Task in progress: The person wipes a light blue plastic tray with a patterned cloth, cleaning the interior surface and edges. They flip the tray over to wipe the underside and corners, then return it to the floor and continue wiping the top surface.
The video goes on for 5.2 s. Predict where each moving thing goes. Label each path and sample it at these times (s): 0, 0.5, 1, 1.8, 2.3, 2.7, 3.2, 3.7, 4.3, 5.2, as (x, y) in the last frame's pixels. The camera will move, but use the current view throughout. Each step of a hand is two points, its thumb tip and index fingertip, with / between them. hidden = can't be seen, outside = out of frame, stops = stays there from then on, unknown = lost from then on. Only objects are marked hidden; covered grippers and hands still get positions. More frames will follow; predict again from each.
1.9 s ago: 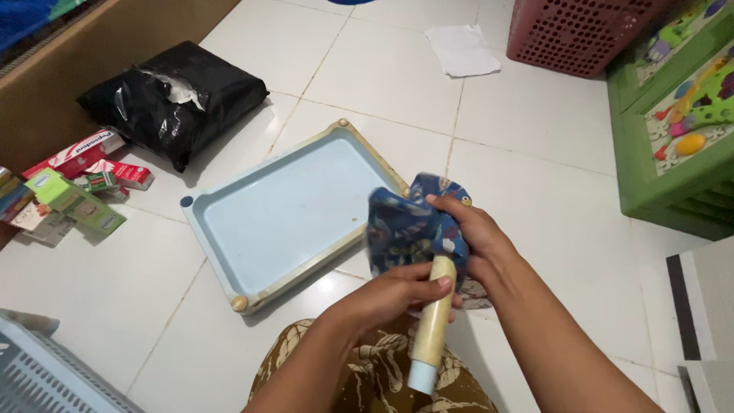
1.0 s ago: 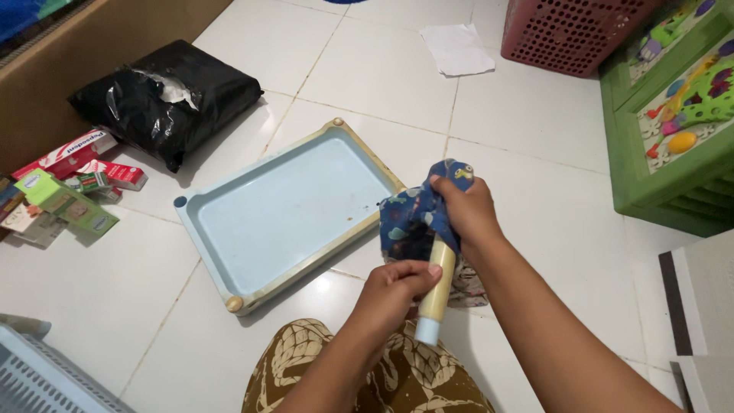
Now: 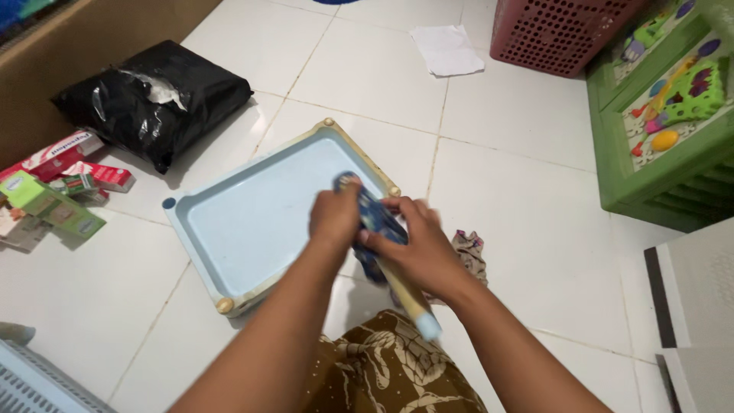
blue patterned cloth: (369, 224) (339, 205) (339, 203) (325, 192) (366, 188) (419, 221) (410, 245) (405, 231) (355, 280) (355, 280)
yellowed plastic pole with blue tip: (388, 264) (359, 230) (359, 228) (328, 197) (364, 196) (422, 215) (423, 226) (447, 210) (490, 193) outside
left hand: (359, 177)/(351, 204) (325, 174)/(324, 191) (339, 182)/(334, 198) (344, 191)/(350, 200) (374, 221)/(369, 224) (388, 226)/(399, 264) (399, 240)/(394, 264) (363, 228)/(364, 224) (328, 239)/(316, 214) unknown
right hand: (359, 236)/(382, 207) (383, 263)/(384, 264) (383, 254)/(386, 255) (382, 251)/(377, 245) (395, 284)/(393, 269) (435, 165)/(456, 162) (444, 173)/(436, 189) (507, 163)/(500, 177) (530, 158)/(530, 165) outside

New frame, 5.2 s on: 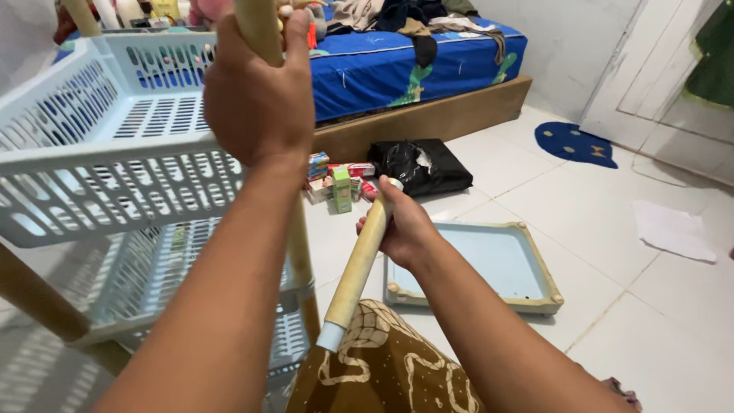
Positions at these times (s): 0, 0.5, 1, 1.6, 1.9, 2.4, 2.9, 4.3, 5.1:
yellowed plastic pole with blue tip: (361, 264) (372, 258) (375, 229) (379, 191) (431, 110) (467, 20) outside outside outside
light blue tiered basket rack: (149, 206) (213, 206) (183, 208) (196, 202) (200, 210) (199, 203) (193, 189) (195, 179) (192, 177)
left hand: (299, 11)/(251, 28) outside (245, 86)/(219, 54) (283, 119)/(279, 113) (291, 129)/(281, 124) (378, 126)/(356, 96) (382, 91)/(362, 67) (390, 126)/(354, 120) (386, 117)/(353, 109)
right hand: (386, 175)/(365, 195) (389, 175)/(373, 195) (393, 150)/(377, 166) (422, 114)/(395, 157) (512, 48)/(467, 78) outside outside outside outside

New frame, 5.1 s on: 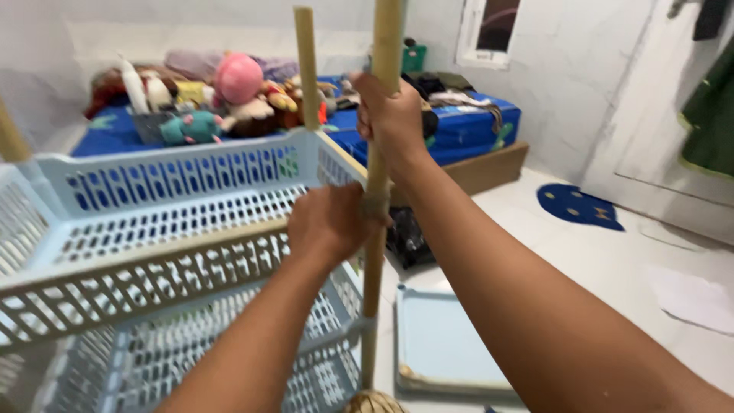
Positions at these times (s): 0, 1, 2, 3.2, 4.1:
light blue plastic tray: (459, 344) (459, 344) (459, 344) (470, 366) (541, 394)
blue patterned cloth: outside outside outside (661, 403) (661, 403)
beige floral cloth: hidden outside outside outside (496, 329)
light blue tiered basket rack: (189, 281) (306, 378) stops
left hand: (391, 223)/(358, 215) (496, 374)/(490, 342) (468, 391)/(459, 372) (421, 378)/(401, 357) (457, 391)/(443, 380)
right hand: (353, 76)/(368, 101) outside outside outside (490, 367)/(488, 341)

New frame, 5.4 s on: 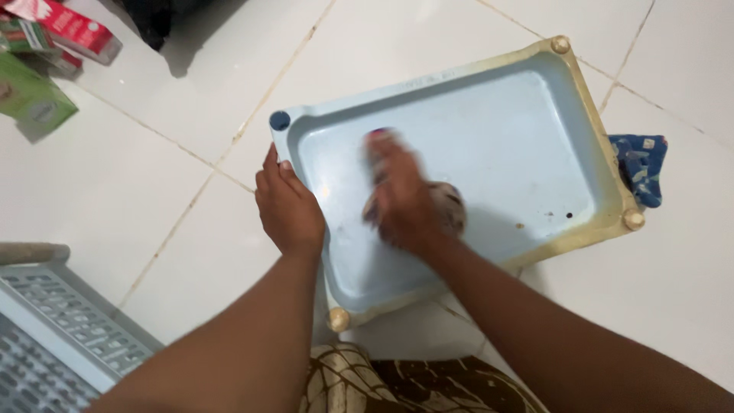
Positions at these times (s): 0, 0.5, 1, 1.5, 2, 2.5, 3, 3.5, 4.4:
light blue plastic tray: (447, 178) (438, 168) (446, 170) (435, 173) (436, 205) outside outside outside outside
beige floral cloth: (415, 197) (457, 171) (382, 190) (497, 189) (513, 226) hidden hidden hidden hidden
left hand: (286, 164)/(274, 146) (279, 163)/(269, 146) (286, 159)/(275, 141) (277, 166)/(266, 151) (301, 159)/(283, 169) outside/(346, 400) outside outside unknown
right hand: (376, 196)/(365, 154) (430, 165)/(423, 121) (346, 213)/(320, 168) (484, 141)/(480, 116) (535, 169)/(504, 149) unknown

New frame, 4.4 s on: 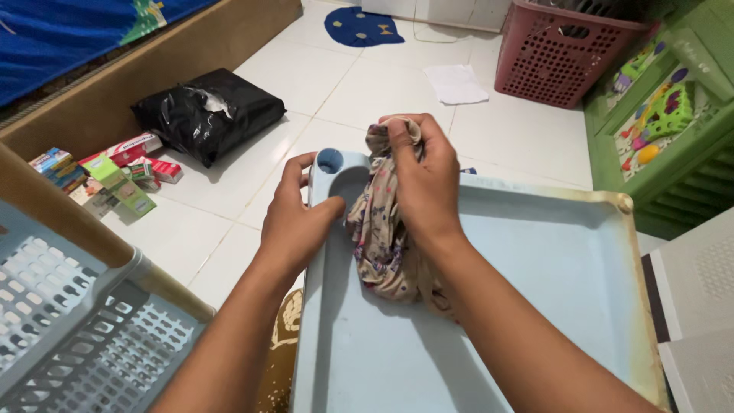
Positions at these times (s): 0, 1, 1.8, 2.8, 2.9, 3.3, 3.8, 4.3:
light blue plastic tray: (473, 298) (464, 307) (471, 303) (465, 305) (466, 307) (461, 305) (469, 306) (461, 308)
beige floral cloth: (388, 229) (389, 256) (430, 267) (453, 270) (460, 271) (495, 279) (485, 250) (463, 269)
left hand: (339, 205)/(317, 158) (330, 221)/(309, 177) (336, 219)/(319, 175) (334, 222)/(317, 177) (334, 222)/(317, 176) (337, 221)/(320, 176) (352, 206)/(326, 173) (281, 167)/(324, 180)
right hand: (393, 113)/(379, 119) (395, 221)/(384, 188) (452, 203)/(447, 166) (478, 210)/(468, 188) (504, 216)/(496, 193) (560, 217)/(556, 201) (403, 192)/(397, 171) (342, 227)/(326, 206)

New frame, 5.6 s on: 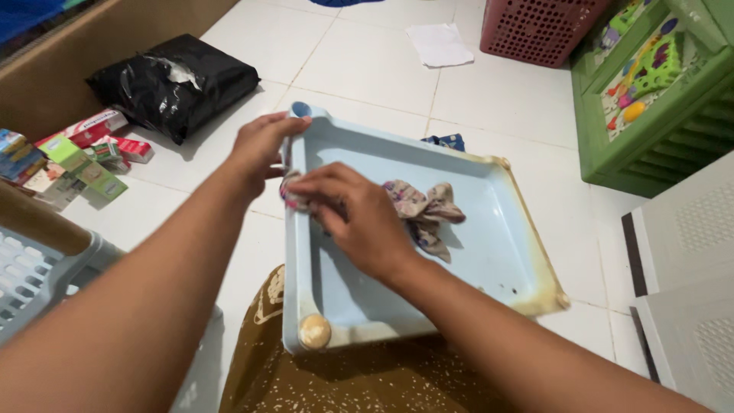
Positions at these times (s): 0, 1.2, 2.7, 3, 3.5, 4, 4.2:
light blue plastic tray: (413, 229) (389, 252) (358, 267) (360, 268) (353, 266) (342, 253) (342, 254)
beige floral cloth: (407, 209) (374, 253) (397, 263) (392, 261) (404, 261) (427, 249) (428, 244)
left hand: (306, 123)/(292, 116) (290, 251)/(289, 246) (256, 263)/(253, 266) (278, 253)/(251, 246) (390, 304)/(382, 293) (348, 291)/(344, 282) (336, 289)/(336, 280)
right hand: (312, 212)/(290, 195) (360, 300)/(351, 306) (423, 301)/(417, 289) (419, 297)/(412, 284) (439, 283)/(427, 278) (472, 274)/(463, 270) (474, 284)/(454, 269)

